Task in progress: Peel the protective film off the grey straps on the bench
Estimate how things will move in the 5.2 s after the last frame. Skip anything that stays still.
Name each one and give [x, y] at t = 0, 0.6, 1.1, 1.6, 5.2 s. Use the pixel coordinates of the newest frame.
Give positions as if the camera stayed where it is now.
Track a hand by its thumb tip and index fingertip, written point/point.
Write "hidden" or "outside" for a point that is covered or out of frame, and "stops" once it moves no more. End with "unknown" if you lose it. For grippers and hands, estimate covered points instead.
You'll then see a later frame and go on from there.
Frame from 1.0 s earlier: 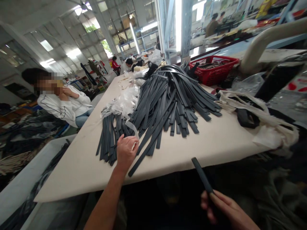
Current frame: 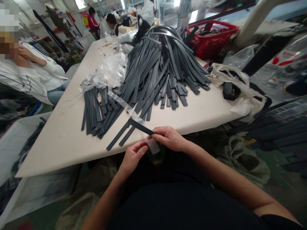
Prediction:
dark grey strap: [153, 134] [181, 151] [183, 155] [192, 157] [186, 183]
clear plastic film sleeve: [132, 113] [135, 115] [138, 119] [134, 118] [176, 181]
left hand: [146, 146]/[149, 143] [158, 135]/[158, 138] [164, 139]/[163, 141] [168, 144]/[168, 145] [150, 129]/[156, 129]
right hand: [153, 136]/[148, 141] [185, 154]/[186, 163] [185, 158]/[186, 169] [203, 162]/[199, 162] [249, 156]/[237, 154]

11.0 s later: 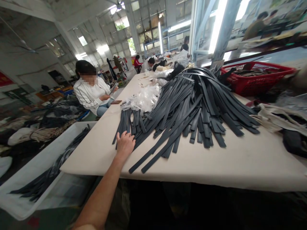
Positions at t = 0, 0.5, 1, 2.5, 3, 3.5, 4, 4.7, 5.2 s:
dark grey strap: hidden hidden [165, 156] hidden [250, 155] [232, 154] [177, 157] [189, 186] [186, 173]
clear plastic film sleeve: hidden hidden hidden [142, 105] [145, 106] [155, 118] [157, 139] [151, 139] [153, 140]
dark grey strap: hidden hidden [164, 134] [161, 128] stops
left hand: [134, 139]/[135, 138] [140, 139]/[138, 142] [169, 158]/[166, 157] [144, 109]/[142, 109] [145, 107]/[145, 108] [159, 140]/[160, 141] [178, 173]/[182, 177] [164, 150]/[165, 153] [177, 162]/[178, 164]

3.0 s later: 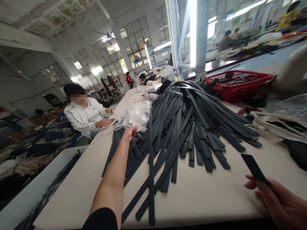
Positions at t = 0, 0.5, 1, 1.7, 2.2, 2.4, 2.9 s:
dark grey strap: [260, 179] [239, 186] [175, 198] outside [190, 222] [196, 229] outside
clear plastic film sleeve: [136, 125] [144, 144] [149, 172] [143, 172] [143, 174] [140, 171] [141, 173]
left hand: [137, 126]/[137, 128] [151, 174]/[153, 173] [179, 223]/[185, 226] [159, 185]/[161, 190] [175, 207]/[178, 205] [164, 194]/[165, 190] [175, 200]/[179, 196]
right hand: [253, 183]/[248, 181] [235, 187]/[222, 189] [169, 201]/[166, 202] outside [190, 229]/outside outside/[199, 224] outside/[214, 211]

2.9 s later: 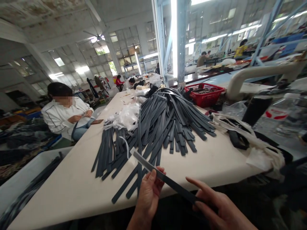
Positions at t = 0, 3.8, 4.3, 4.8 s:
dark grey strap: [180, 190] hidden [197, 205] outside
clear plastic film sleeve: [132, 157] hidden [189, 197] outside

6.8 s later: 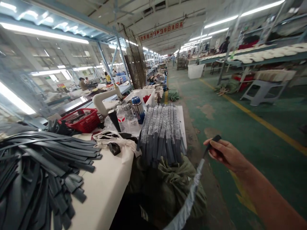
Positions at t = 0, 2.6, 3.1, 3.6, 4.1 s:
right hand: [208, 141]/[203, 145] [97, 192]/[96, 191] outside/[71, 229] outside outside

